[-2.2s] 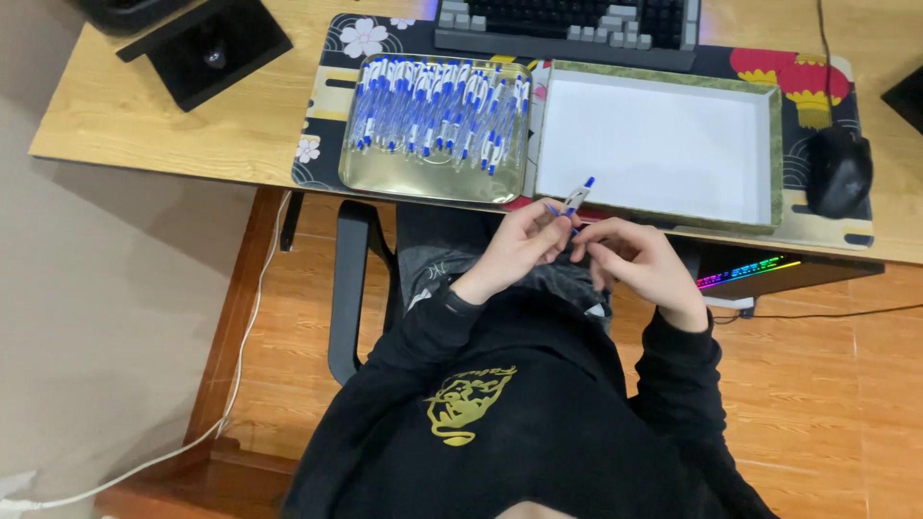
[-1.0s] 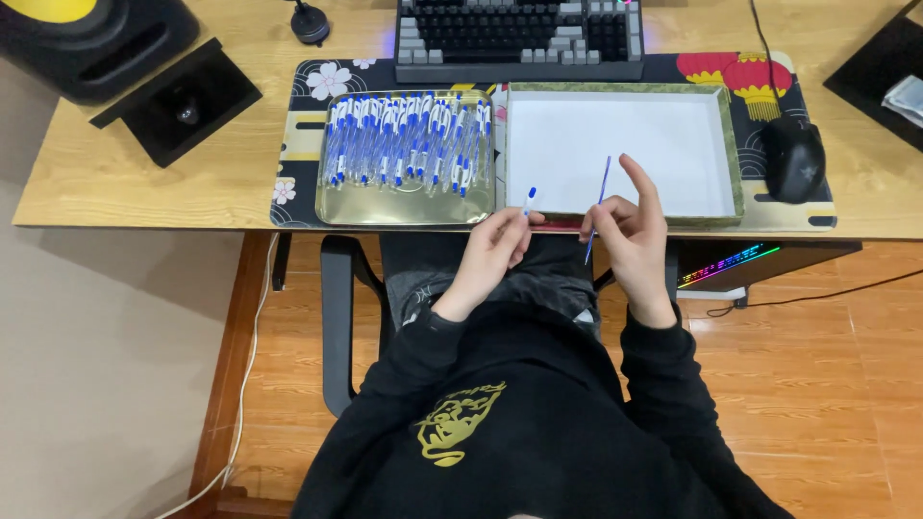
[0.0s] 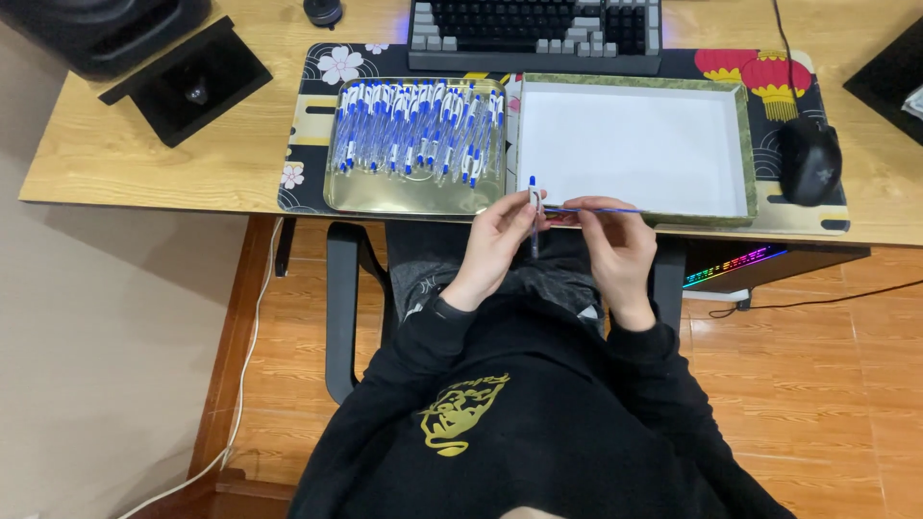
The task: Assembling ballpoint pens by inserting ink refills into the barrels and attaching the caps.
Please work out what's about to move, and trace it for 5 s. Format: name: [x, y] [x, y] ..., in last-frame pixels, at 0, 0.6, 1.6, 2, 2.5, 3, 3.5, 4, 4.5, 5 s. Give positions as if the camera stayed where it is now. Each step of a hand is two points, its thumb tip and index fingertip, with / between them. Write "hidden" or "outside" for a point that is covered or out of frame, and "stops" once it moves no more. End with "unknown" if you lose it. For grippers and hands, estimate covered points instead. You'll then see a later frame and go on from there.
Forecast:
clear pen barrel with white clip: [535, 216] [517, 198] [547, 230] [543, 233] [558, 245] [533, 240] [533, 242] [534, 254] [501, 225] [510, 220]
blue ink refill: [594, 209] [567, 254] [594, 209] [600, 247] [667, 239] [633, 232] [633, 241] [625, 245] [629, 234] [563, 173]
blue pen plunger: [532, 182] [495, 180] [557, 221] [553, 225] [606, 223] [573, 233] [565, 242] [569, 251] [558, 224] [549, 178]
left hand: [532, 207]/[539, 189] [518, 200]/[517, 185] [560, 241]/[547, 222] [556, 234]/[537, 236] [570, 257]/[574, 246] [563, 244]/[562, 240] [557, 242]/[561, 237] [562, 256]/[568, 254] [536, 223]/[540, 212] [523, 218]/[534, 204]
right hand: [583, 207]/[580, 199] [540, 226]/[531, 223] [582, 212]/[563, 202] [551, 228]/[552, 216] [624, 208]/[613, 208] [579, 218]/[576, 213] [575, 223]/[579, 214] [572, 229]/[574, 219] [575, 224]/[580, 213] [555, 185]/[552, 180]

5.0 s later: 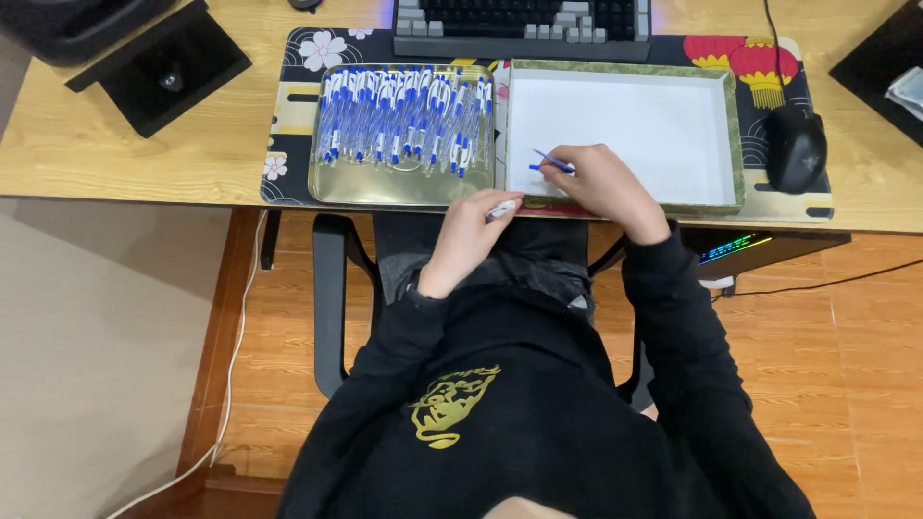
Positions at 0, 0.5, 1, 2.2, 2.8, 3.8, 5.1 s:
clear pen barrel with white clip: [500, 211] [511, 214] [512, 216] [499, 172] [518, 166] [674, 165] [670, 190]
blue ink refill: [554, 161] [519, 165] [521, 170] [574, 157] [545, 154] [652, 147] [636, 145]
blue pen plunger: [539, 167] [515, 186] hidden hidden hidden hidden hidden
blue ink refill: hidden hidden hidden [495, 173] [517, 169] [514, 155] [549, 170]
left hand: [514, 208]/[524, 194] [518, 216]/[530, 203] [523, 218]/[532, 206] [428, 175]/[474, 167] [514, 205]/[526, 206] [508, 201]/[516, 191] [529, 209]/[534, 202]
right hand: [546, 174]/[543, 169] [518, 194]/[513, 187] [518, 196]/[516, 192] [534, 171]/[539, 150] [511, 168]/[513, 158] [650, 162]/[646, 166] [611, 154]/[592, 134]

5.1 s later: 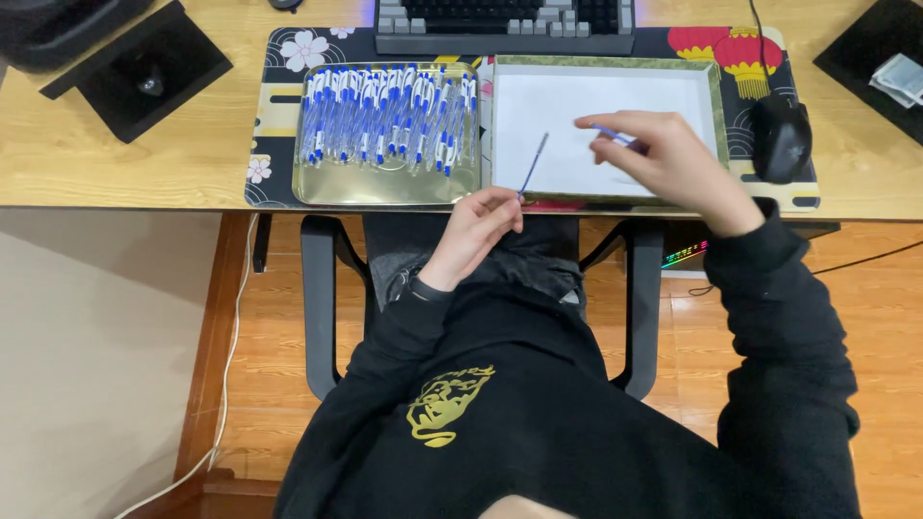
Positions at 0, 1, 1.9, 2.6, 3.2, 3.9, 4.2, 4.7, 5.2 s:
blue ink refill: [617, 137] [502, 61] [498, 67] [467, 138] [623, 72] [650, 77] [651, 76] [654, 76] [621, 93]
blue ink refill: [534, 164] [526, 167] [520, 151] [452, 157] [619, 75] [644, 80] stops
left hand: [514, 204]/[519, 197] [512, 209]/[519, 204] [506, 198]/[514, 195] [469, 176]/[475, 174] [470, 179]/[486, 170] [470, 180]/[486, 178] [470, 180]/[485, 178] [463, 167]/[483, 167] [436, 150]/[434, 140]
right hand: [593, 147]/[573, 127] [495, 81]/[505, 108] [498, 77]/[506, 85] [451, 147]/[435, 140] [638, 71]/[647, 70] [665, 79]/[686, 62] [665, 76]/[691, 64] [661, 76]/[688, 68] [606, 92]/[620, 103]

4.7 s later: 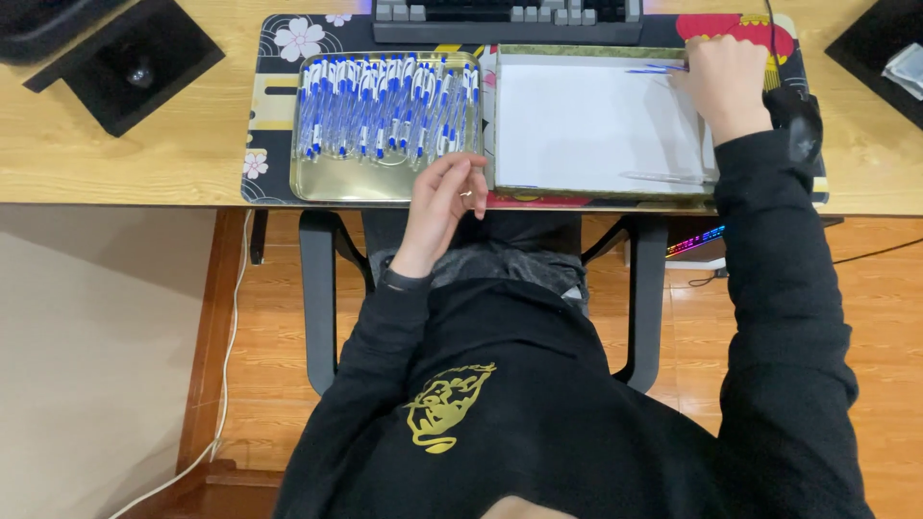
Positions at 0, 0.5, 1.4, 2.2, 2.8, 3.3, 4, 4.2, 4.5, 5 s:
blue ink refill: [662, 66] [631, 87] [559, 182] [576, 201] [566, 218] [553, 221] [536, 231] [553, 213] [563, 205] [568, 203]
clear pen barrel with white clip: hidden hidden [521, 190] [517, 191] [510, 190] [506, 200] [492, 183] [501, 190] [507, 202] [515, 208]
blue pen plunger: hidden hidden [561, 162] [521, 169] [521, 169] [489, 164] [472, 170] [488, 181] [493, 183] [523, 194]
left hand: [468, 164]/[488, 164] [439, 144]/[436, 134] [508, 206]/[518, 183] [513, 198]/[518, 180] [515, 201]/[515, 175] [499, 187]/[499, 167] [493, 187]/[483, 168] [511, 198]/[504, 172] [512, 203]/[502, 183] [529, 216]/[513, 202]
right hand: [669, 67]/[698, 59] [615, 86]/[630, 97] [534, 174]/[526, 159] [550, 194]/[533, 196] [534, 203]/[522, 198] [524, 207]/[516, 199] [511, 208]/[503, 195] [519, 201]/[513, 195] [533, 195]/[515, 194] [529, 200]/[522, 189]

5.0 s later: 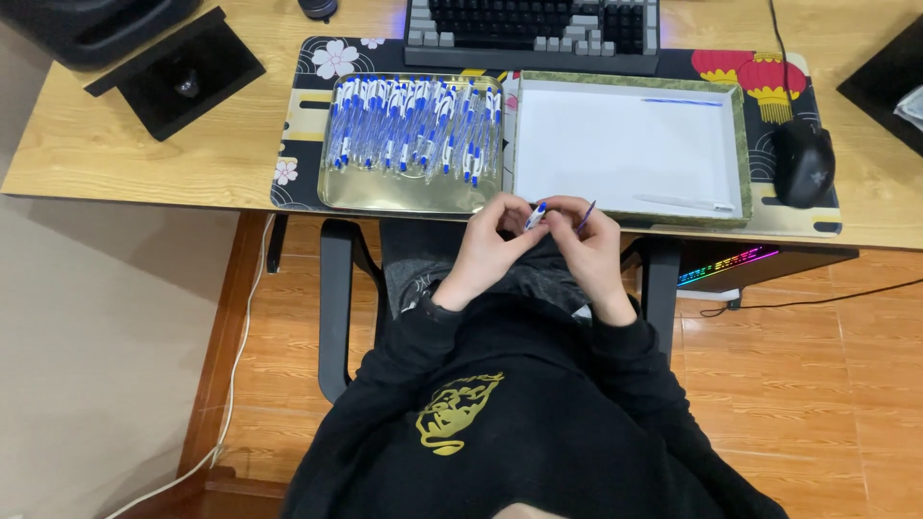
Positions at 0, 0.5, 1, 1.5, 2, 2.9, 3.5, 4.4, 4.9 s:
blue ink refill: [586, 218] [623, 214] [607, 214] [602, 216] [608, 218] [541, 168] [581, 156] [541, 176] [547, 188]
clear pen barrel with white clip: [534, 221] [546, 227] [523, 229] [529, 232] [510, 221] [508, 221] [497, 209] [512, 215] [491, 232]
blue pen plunger: [542, 208] [572, 208] [562, 218] [558, 220] [557, 215] [516, 178] [560, 170] [542, 190] [533, 199]
left hand: [547, 229]/[532, 214] [553, 238]/[558, 225] [551, 234]/[554, 223] [543, 239]/[550, 224] [540, 216]/[542, 210] [538, 218]/[545, 206] [517, 203]/[530, 192] [535, 214]/[542, 199] [468, 186]/[484, 216]
right hand: [548, 213]/[542, 202] [579, 203]/[573, 198] [565, 208]/[562, 202] [560, 208]/[559, 205] [558, 218]/[561, 209] [526, 187]/[515, 179] [571, 179]/[566, 172] [535, 198]/[540, 194] [532, 198]/[534, 201]

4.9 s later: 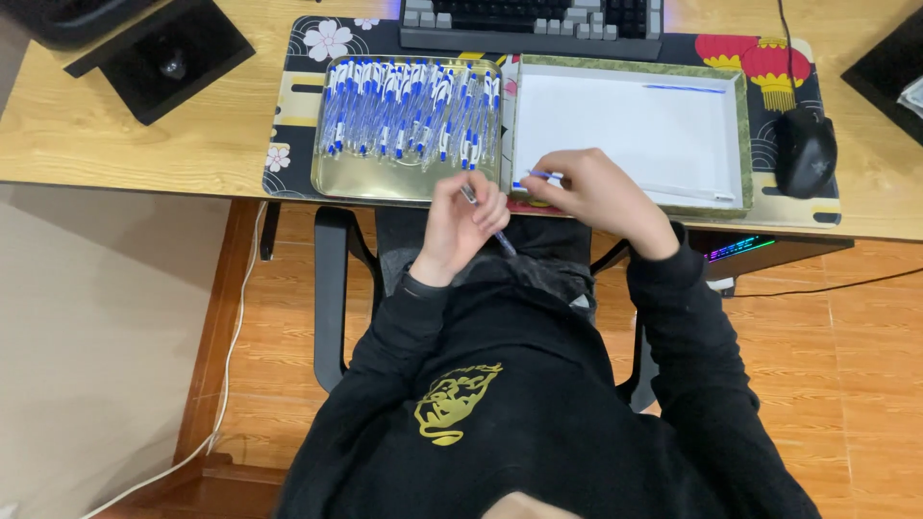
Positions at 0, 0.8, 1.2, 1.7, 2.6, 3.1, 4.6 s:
blue ink refill: [545, 174] [645, 135] [626, 126] [732, 87] [729, 89] [673, 136] [661, 49]
clear pen barrel with white clip: [487, 219] [551, 181] [575, 131] [711, 49] [700, 119] [661, 157] [644, 177]
blue ink refill: hidden [549, 184] [553, 172] [546, 160] [533, 146] [548, 147] [546, 142]
left hand: [464, 171]/[480, 202] [506, 215]/[524, 223] [534, 214]/[542, 216] [538, 203]/[546, 207] [520, 198]/[531, 203] stops
right hand: [529, 184]/[531, 188] [573, 156]/[568, 148] [561, 137]/[556, 132] [692, 93]/[683, 81] [689, 108]/[692, 140] [660, 153]/[666, 159] [614, 45]/[604, 60]

